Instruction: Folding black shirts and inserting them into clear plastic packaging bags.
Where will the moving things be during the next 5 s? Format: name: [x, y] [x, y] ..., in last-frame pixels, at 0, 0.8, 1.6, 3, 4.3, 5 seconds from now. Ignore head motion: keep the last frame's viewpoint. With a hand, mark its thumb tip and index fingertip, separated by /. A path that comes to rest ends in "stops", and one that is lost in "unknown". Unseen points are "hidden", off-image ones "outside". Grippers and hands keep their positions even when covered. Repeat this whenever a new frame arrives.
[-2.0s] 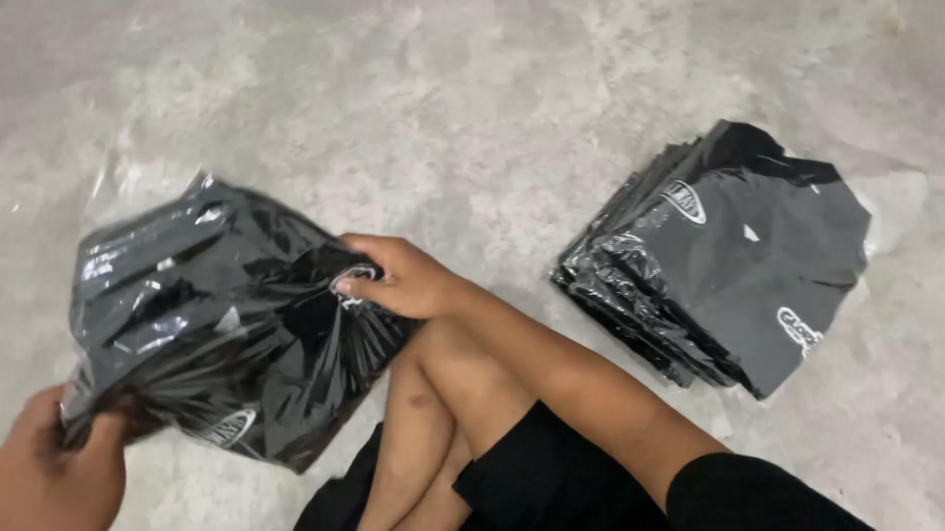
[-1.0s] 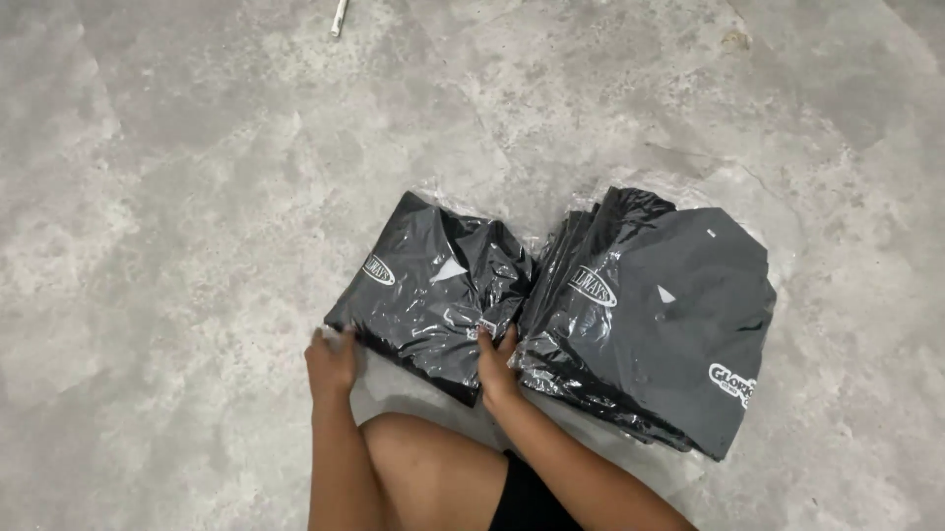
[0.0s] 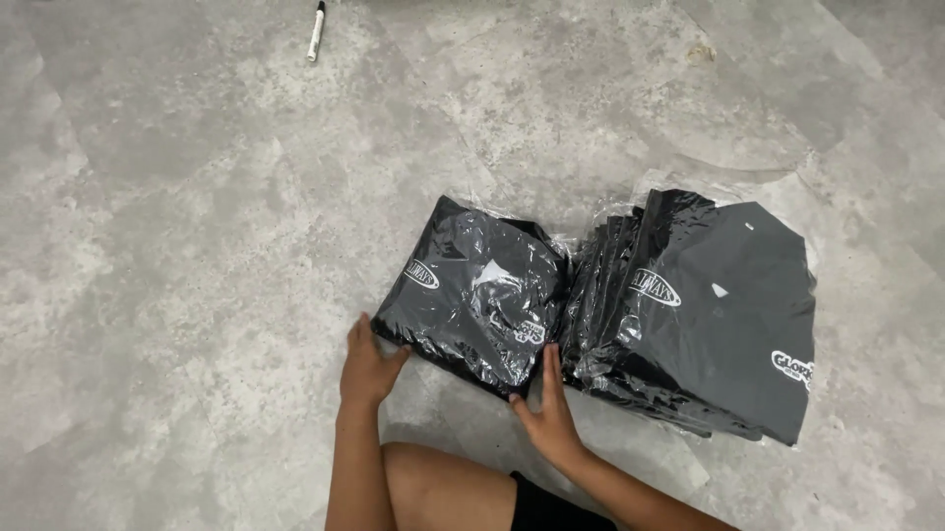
left hand: [408, 351]/[361, 318] outside outside outside outside outside
right hand: [513, 398]/[549, 348] [351, 434]/[333, 377] outside outside outside outside

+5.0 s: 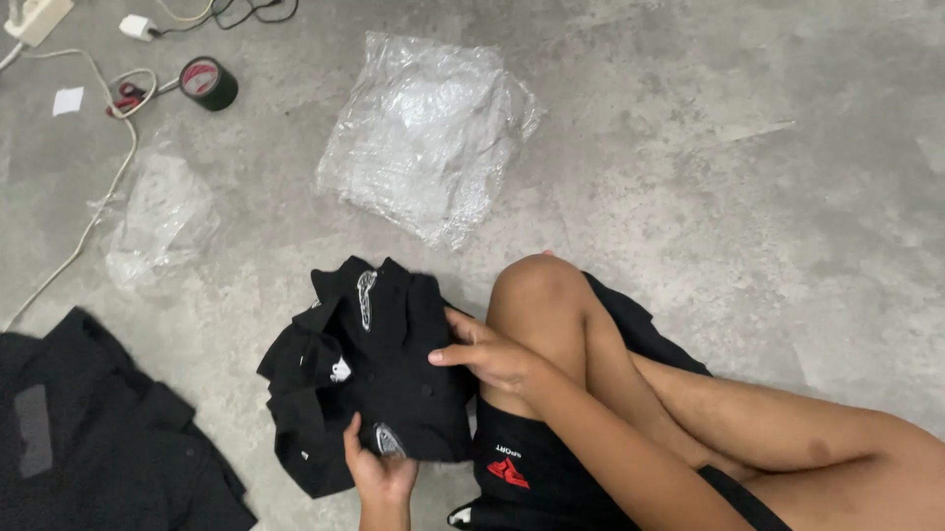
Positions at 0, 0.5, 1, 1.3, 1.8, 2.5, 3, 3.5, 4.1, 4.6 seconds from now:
folded black collared shirt: [376, 376] [403, 395] [394, 286] [748, 266] [826, 302] [853, 305] stops
clear plastic bag: hidden hidden hidden hidden hidden [462, 153] [540, 134] [805, 238] [802, 248] [796, 265]
right hand: [440, 349]/[420, 313] [423, 342]/[438, 345] [550, 320]/[545, 253] [858, 324]/[884, 288] [900, 376]/[942, 387] [902, 383]/outside [900, 371]/outside [805, 356]/[836, 324] [819, 346]/[817, 326] [841, 351]/[841, 332]

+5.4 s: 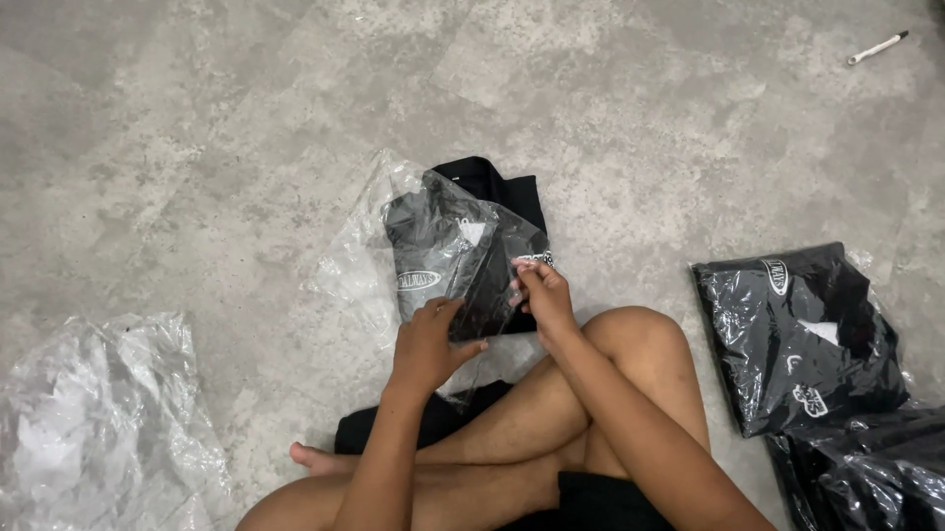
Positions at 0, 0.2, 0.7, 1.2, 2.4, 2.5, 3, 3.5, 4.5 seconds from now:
clear plastic bag: [431, 268] [430, 272] [407, 272] [408, 267] [408, 260] [407, 258] [408, 256] [408, 256] [417, 270]
left hand: [482, 345]/[461, 304] [480, 348]/[460, 308] [474, 340]/[446, 305] [467, 333]/[458, 302] [466, 322]/[469, 321] [454, 313]/[458, 311] [452, 333]/[458, 337] [474, 341]/[472, 337] [416, 327]/[393, 309]
right hand: [521, 269]/[515, 264] [524, 268]/[518, 263] [507, 294]/[531, 273] [488, 338]/[488, 335] [489, 326]/[486, 326] [490, 325]/[486, 324] [490, 319]/[487, 318] [487, 320]/[483, 319] [497, 298]/[506, 291]

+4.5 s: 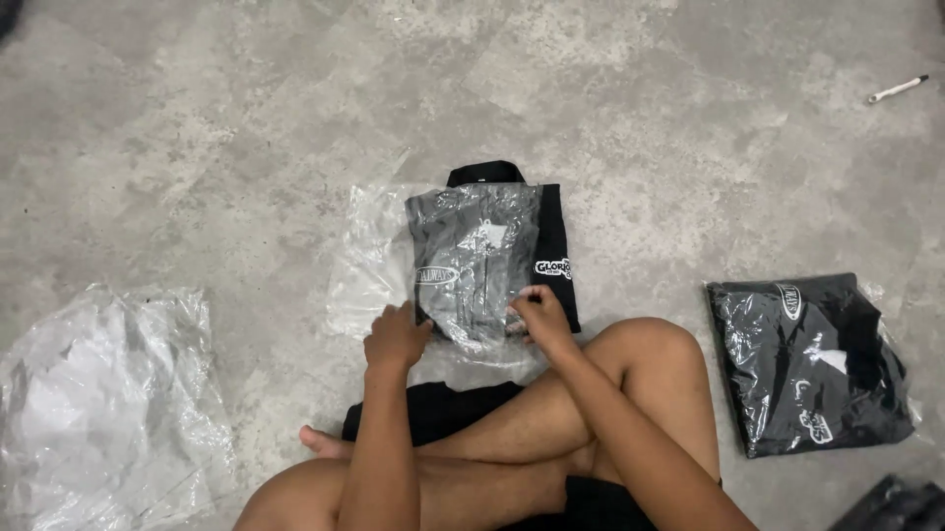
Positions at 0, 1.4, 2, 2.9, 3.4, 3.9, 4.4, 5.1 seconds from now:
folded black collared shirt: [493, 254] [493, 254] [493, 254] [531, 246] [564, 261] [566, 279] [553, 292] [556, 283]
clear plastic bag: [436, 268] [442, 254] [399, 261] [323, 256] stops
left hand: [430, 324]/[408, 305] [362, 280]/[327, 280] [345, 279]/[301, 257] [379, 300]/[343, 300] [502, 306]/[476, 316] [500, 293]/[484, 311] [493, 284]/[487, 308] [421, 292]/[404, 278]
right hand: [511, 302]/[519, 296] [516, 186]/[515, 178] [429, 322]/[426, 323] [505, 266]/[535, 235] [535, 216]/[538, 186] [522, 239]/[522, 217] [513, 247]/[501, 227] [504, 302]/[492, 253]

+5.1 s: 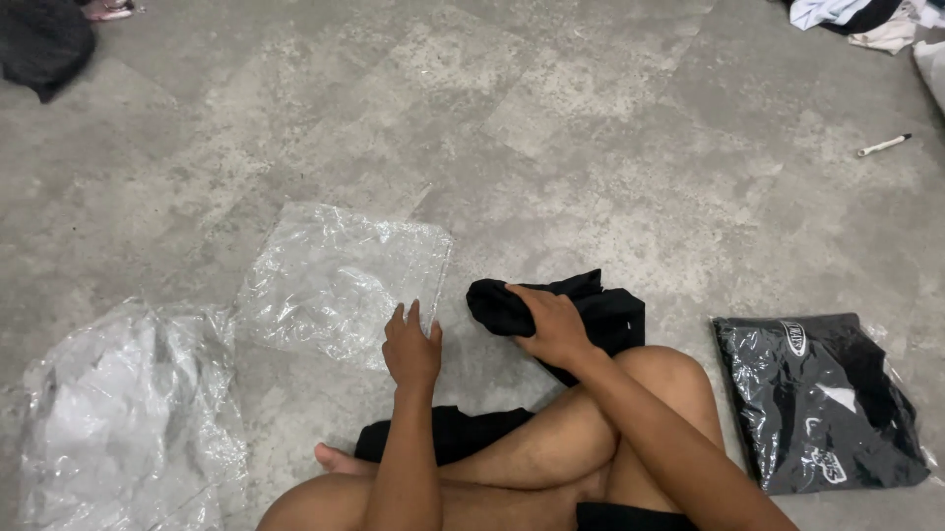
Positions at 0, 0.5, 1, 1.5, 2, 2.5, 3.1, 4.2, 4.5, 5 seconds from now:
folded black collared shirt: [564, 317] [558, 320] [563, 320] [552, 324] [545, 315] [539, 314] [505, 310] [463, 307] stops
clear plastic bag: [347, 286] [369, 284] [375, 286] [369, 277] [410, 276] [429, 268] [455, 256] [432, 258] [424, 265] [413, 263]
left hand: [436, 321]/[421, 308] [431, 337]/[421, 329] [441, 353]/[429, 343] [424, 329]/[422, 332] [456, 314]/[453, 313] [476, 314]/[473, 317] [466, 319]/[448, 315] [416, 318]/[395, 333] [440, 328]/[425, 340] [432, 312]/[422, 341]
right hand: [514, 334]/[505, 286] [524, 338]/[511, 292] [526, 327]/[521, 283] [517, 337]/[506, 296] [495, 315]/[483, 277] [482, 308]/[480, 279] [492, 330]/[520, 286] [505, 321]/[507, 291] [511, 289]/[522, 271] [506, 299]/[554, 271]

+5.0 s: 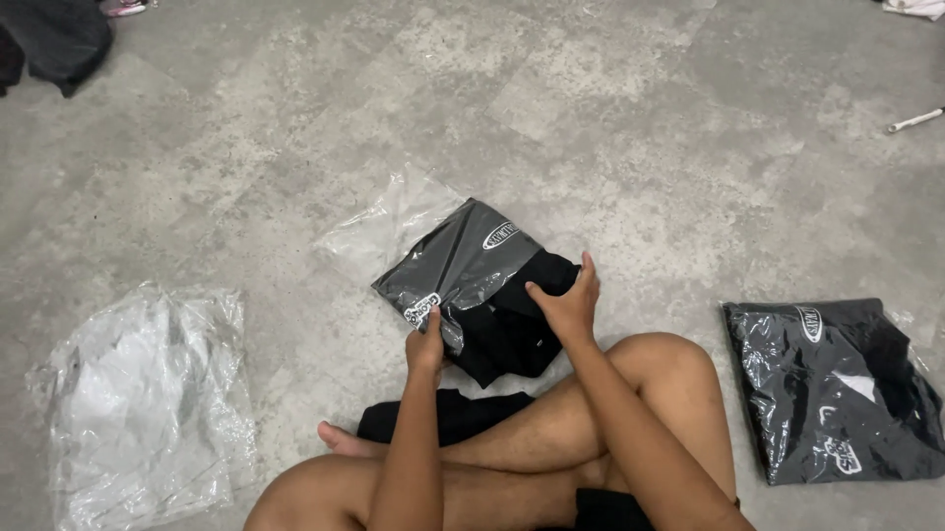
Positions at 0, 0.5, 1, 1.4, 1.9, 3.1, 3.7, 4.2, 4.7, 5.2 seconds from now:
folded black collared shirt: [480, 289] [481, 289] [485, 280] [481, 285] [476, 295] [466, 286] [475, 290] [488, 276] [495, 270] [461, 277]
clear plastic bag: [431, 248] [432, 249] [441, 253] [438, 253] [439, 248] [440, 249] [457, 256] [473, 247] [479, 246] [459, 268]
left hand: [450, 296]/[441, 325] [436, 295]/[440, 326] [469, 312]/[444, 322] [470, 316]/[439, 319] [459, 333]/[395, 304] [419, 292]/[415, 310] [443, 293]/[437, 306] [463, 291]/[453, 311] [463, 295]/[427, 296] [538, 315]/[542, 293]
right hand: [524, 283]/[574, 254] [492, 341]/[485, 303] [495, 313]/[495, 290] [531, 307]/[585, 297] [518, 293]/[535, 299] [512, 299]/[504, 302] [495, 309]/[487, 327] [503, 303]/[495, 311] [507, 301]/[514, 294] [499, 312]/[515, 292]

